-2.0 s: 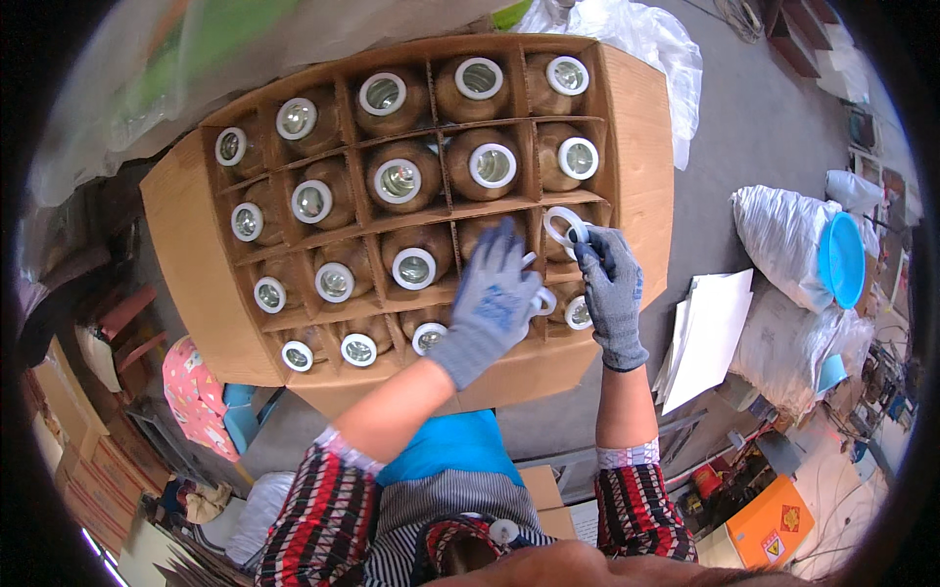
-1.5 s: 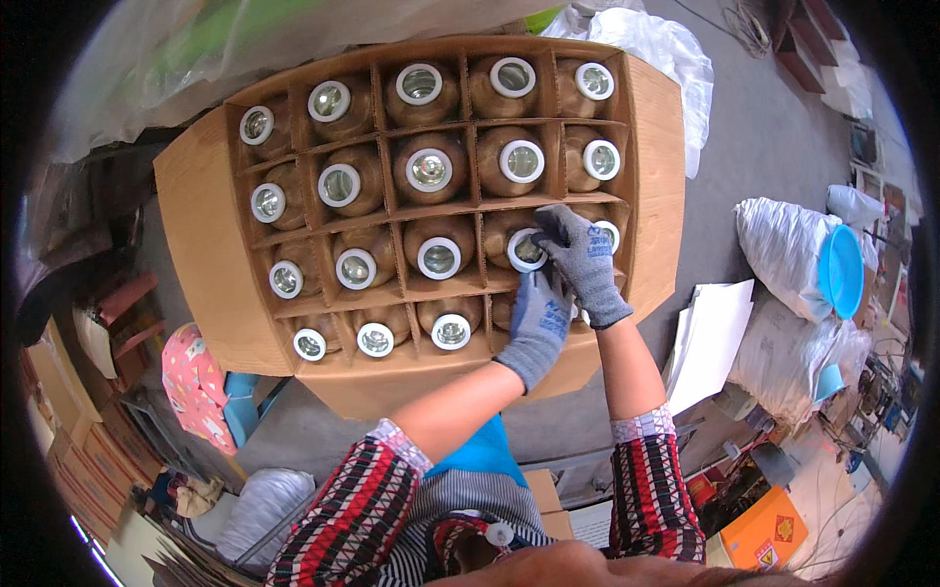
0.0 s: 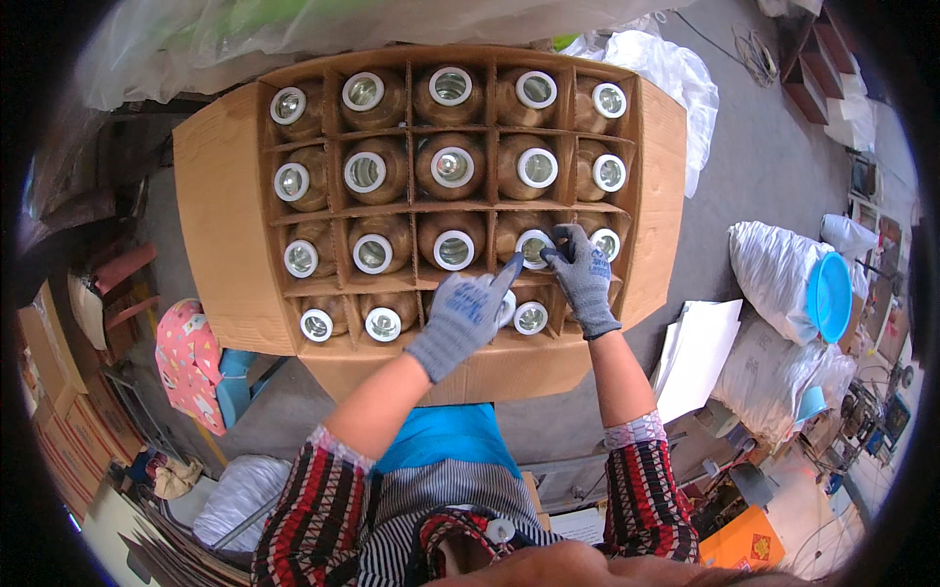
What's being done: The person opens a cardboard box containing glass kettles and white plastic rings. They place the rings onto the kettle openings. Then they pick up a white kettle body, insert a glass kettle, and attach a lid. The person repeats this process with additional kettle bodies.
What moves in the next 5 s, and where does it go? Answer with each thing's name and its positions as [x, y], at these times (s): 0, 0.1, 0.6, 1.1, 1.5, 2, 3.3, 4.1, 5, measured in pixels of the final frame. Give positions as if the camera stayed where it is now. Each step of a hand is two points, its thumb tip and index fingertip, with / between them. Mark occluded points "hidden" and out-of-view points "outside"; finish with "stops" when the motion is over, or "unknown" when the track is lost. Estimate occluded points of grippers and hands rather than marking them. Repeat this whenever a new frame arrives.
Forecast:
bunch of white plastic rings: [504, 308] [493, 323] [450, 382] [275, 413] [286, 323] [327, 298] hidden hidden hidden
white kettle body: hidden hidden hidden hidden hidden hidden hidden [53, 200] [116, 173]
left hand: [500, 306]/[513, 257] [498, 294]/[512, 252] [444, 382]/[438, 348] [241, 430]/[238, 394] [199, 355]/[192, 329] [206, 366]/[194, 334] unknown
right hand: [544, 253]/[556, 232] [548, 247]/[563, 226] [497, 334]/[505, 299] [276, 420]/[276, 390] [280, 328]/[290, 302] [319, 301]/[330, 293] unknown

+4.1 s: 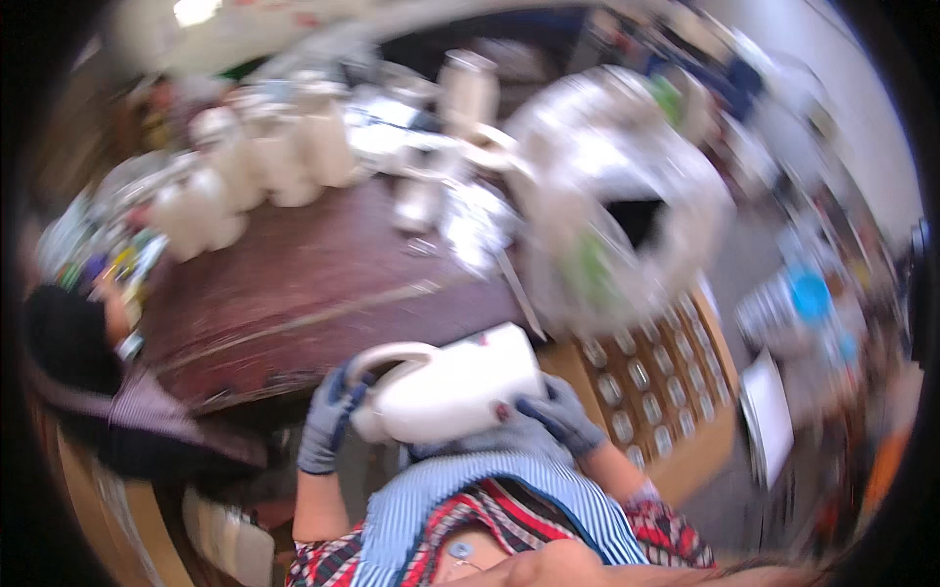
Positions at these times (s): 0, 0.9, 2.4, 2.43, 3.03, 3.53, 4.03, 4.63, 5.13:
white kettle body: [448, 387] [420, 398] [455, 398] [457, 401] [492, 407] [509, 409] [516, 405] [393, 421] [454, 448]
silvery glass liner: hidden hidden [560, 383] [559, 385] hidden hidden hidden [366, 438] [455, 470]
left hand: [357, 388]/[352, 362] [347, 372]/[345, 359] [383, 375]/[378, 352] [386, 378]/[382, 355] [428, 367]/[420, 352] [455, 369]/[444, 353] [437, 379]/[428, 354] [416, 365]/[442, 364] [464, 362]/[480, 357]
right hand: [514, 399]/[506, 382] [578, 366]/[575, 351] [595, 397]/[588, 377] [590, 395]/[586, 375] [540, 413]/[533, 385] [548, 429]/[534, 400] [571, 416]/[562, 395] [594, 216]/[608, 202] [565, 344]/[554, 337]

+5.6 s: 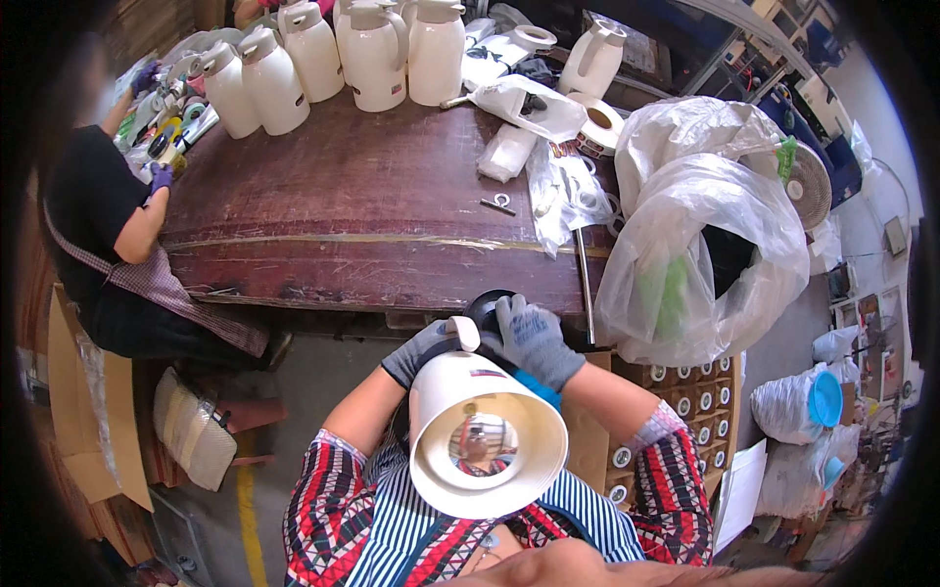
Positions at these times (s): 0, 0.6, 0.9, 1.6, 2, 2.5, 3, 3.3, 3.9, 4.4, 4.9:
white kettle body: [482, 429] [501, 419] [495, 417] [432, 339] [436, 369] [433, 325] [497, 348] [469, 315] [380, 260] [457, 380] [484, 383]
silvery glass liner: [482, 443] [525, 439] [515, 432] [456, 322] hidden hidden hidden hidden hidden hidden hidden
black round base cap: [496, 321] [494, 323] [512, 278] [522, 285] [486, 372] [572, 309] [603, 340] [601, 294] [463, 192] [550, 377] [597, 381]
left hand: [474, 330]/[488, 323] [470, 342]/[480, 338] [441, 336]/[452, 327] [343, 335]/[352, 335] [365, 323]/[373, 321] [323, 286]/[316, 264] [417, 376]/[402, 347] [317, 302]/[327, 293] [239, 300]/[266, 291] [382, 328]/[389, 314] [393, 389]/[378, 363]
right hand: [486, 341]/[499, 309] [510, 323]/[528, 310] [540, 297]/[550, 249] [506, 300]/[526, 242] [495, 455]/[469, 341] [566, 316]/[598, 234] [619, 295]/[560, 297] [514, 383]/[522, 336] [315, 378]/[307, 353] [521, 361]/[517, 295] [599, 355]/[565, 337]

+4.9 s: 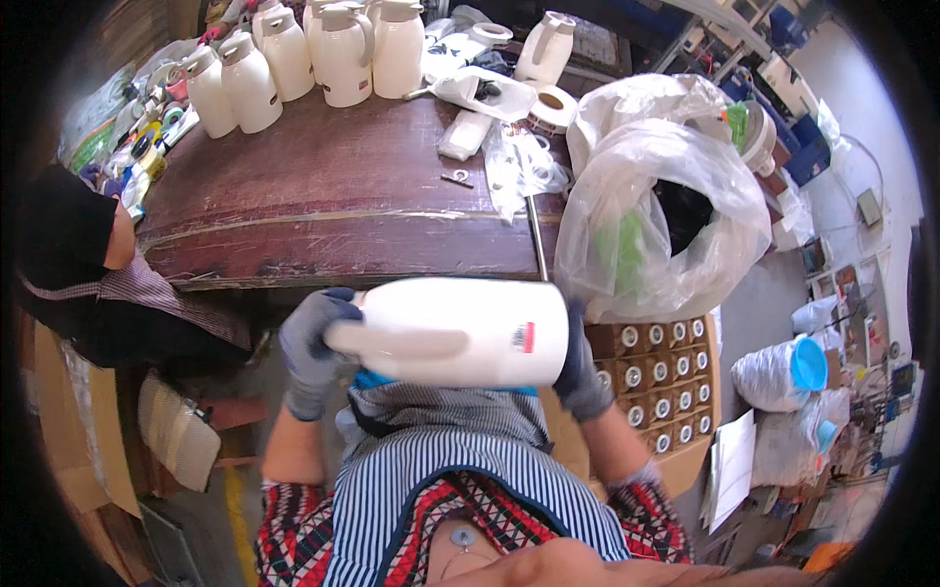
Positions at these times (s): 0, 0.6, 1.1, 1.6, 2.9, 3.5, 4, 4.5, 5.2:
white kettle body: [455, 333] [483, 346] [444, 358] [394, 319] [362, 330] [380, 329] [388, 309] [179, 168] [231, 158]
black round base cap: [567, 335] [559, 344] [550, 353] [467, 297] [391, 317] [441, 332] [469, 310] hidden hidden
small metal ring and pin tool: [458, 178] [458, 178] [458, 178] [458, 178] hidden [424, 288] [466, 285] [501, 321] [509, 331]
left hand: [369, 335]/[355, 311] [383, 371]/[382, 355] [347, 330]/[335, 315] [328, 331]/[324, 327] [302, 344]/[309, 336] [334, 310]/[349, 308] [310, 312]/[306, 302] [170, 124]/[179, 99] [312, 268]/[319, 232]
right hand: [566, 308]/[533, 296] [557, 327]/[549, 296] [561, 355]/[557, 298] [463, 226]/[476, 194] [447, 309]/[448, 305] [460, 316]/[442, 309] [475, 300]/[467, 281] [504, 315]/[503, 320] [511, 321]/[507, 324]

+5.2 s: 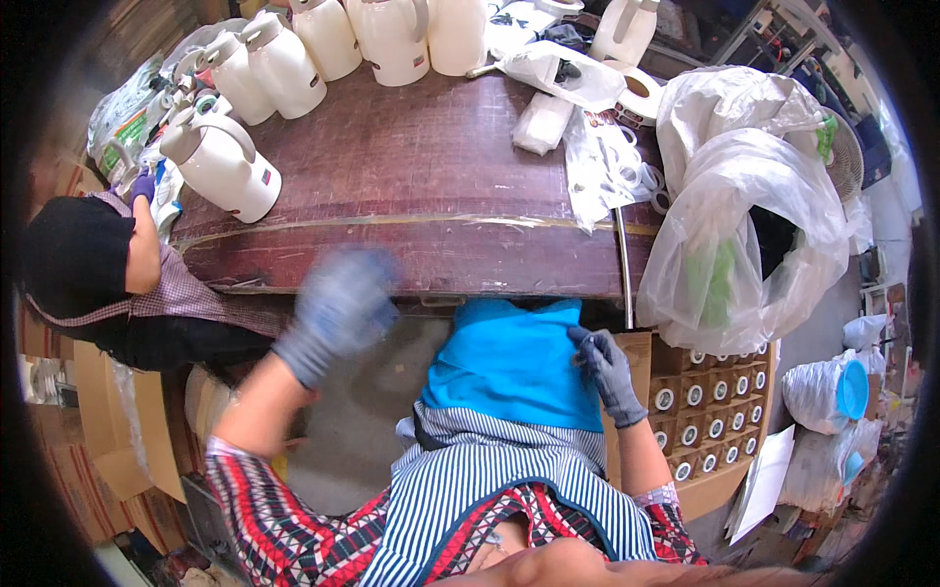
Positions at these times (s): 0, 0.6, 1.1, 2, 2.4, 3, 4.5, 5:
small metal ring and pin tool: [577, 357] hidden hidden [555, 247] stops
white kettle body: [394, 38] [394, 38] [389, 53] [538, 335] [538, 335] [499, 350] [553, 387] [554, 390]
silvery glass liner: hidden hidden hidden [721, 409] [689, 377] [627, 378] hidden hidden
left hand: [360, 283]/[366, 242] [405, 274]/[421, 258] [365, 16]/outside [648, 428]/[680, 343] [663, 421]/[682, 333] [457, 310]/[447, 263] [519, 332]/[518, 298] [523, 343]/[527, 306]
right hand: [579, 342]/[574, 342] [619, 352]/[620, 341] [551, 274]/[563, 240] [711, 421]/[736, 383] [730, 444]/[726, 399] [663, 409]/[662, 372] [593, 423]/[595, 386] [593, 428]/[596, 404]

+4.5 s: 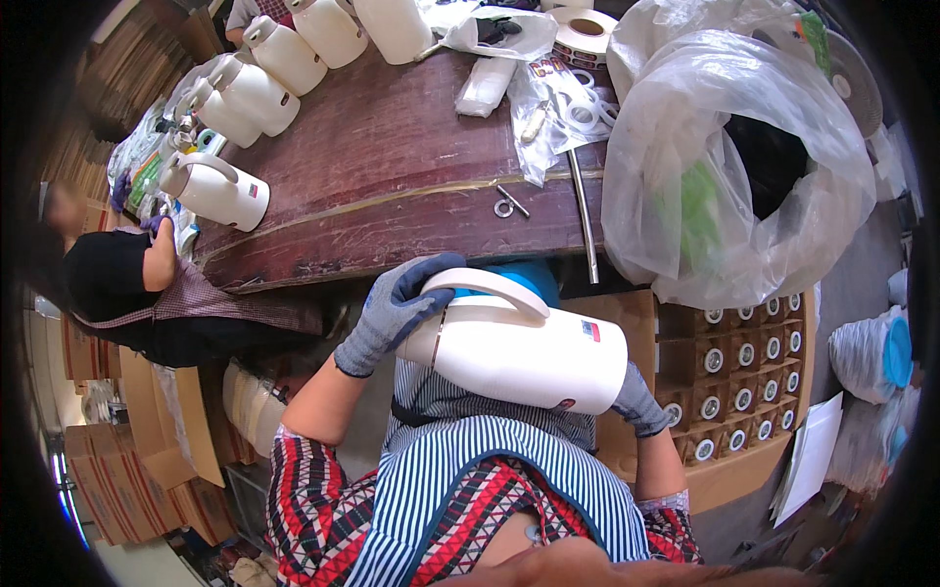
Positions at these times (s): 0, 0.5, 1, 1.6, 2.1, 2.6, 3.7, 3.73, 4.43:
white kettle body: [514, 352] [511, 355] [512, 352] [517, 355] [513, 364] [504, 363] [490, 366] stops
left hand: [449, 293]/[455, 260] [448, 303]/[458, 267] [449, 289]/[457, 256] [453, 291]/[460, 260] [460, 313]/[468, 271] [439, 293]/[446, 264] [423, 304]/[427, 284] [419, 307]/[422, 288] [406, 305]/[417, 302]
right hand: [577, 394]/[581, 353] [574, 399]/[581, 373] [572, 395]/[587, 365] [571, 404]/[586, 365] [568, 403]/[568, 375] [581, 386]/[593, 351] [562, 385]/[574, 348] [560, 386]/[574, 346] [562, 383]/[562, 344]

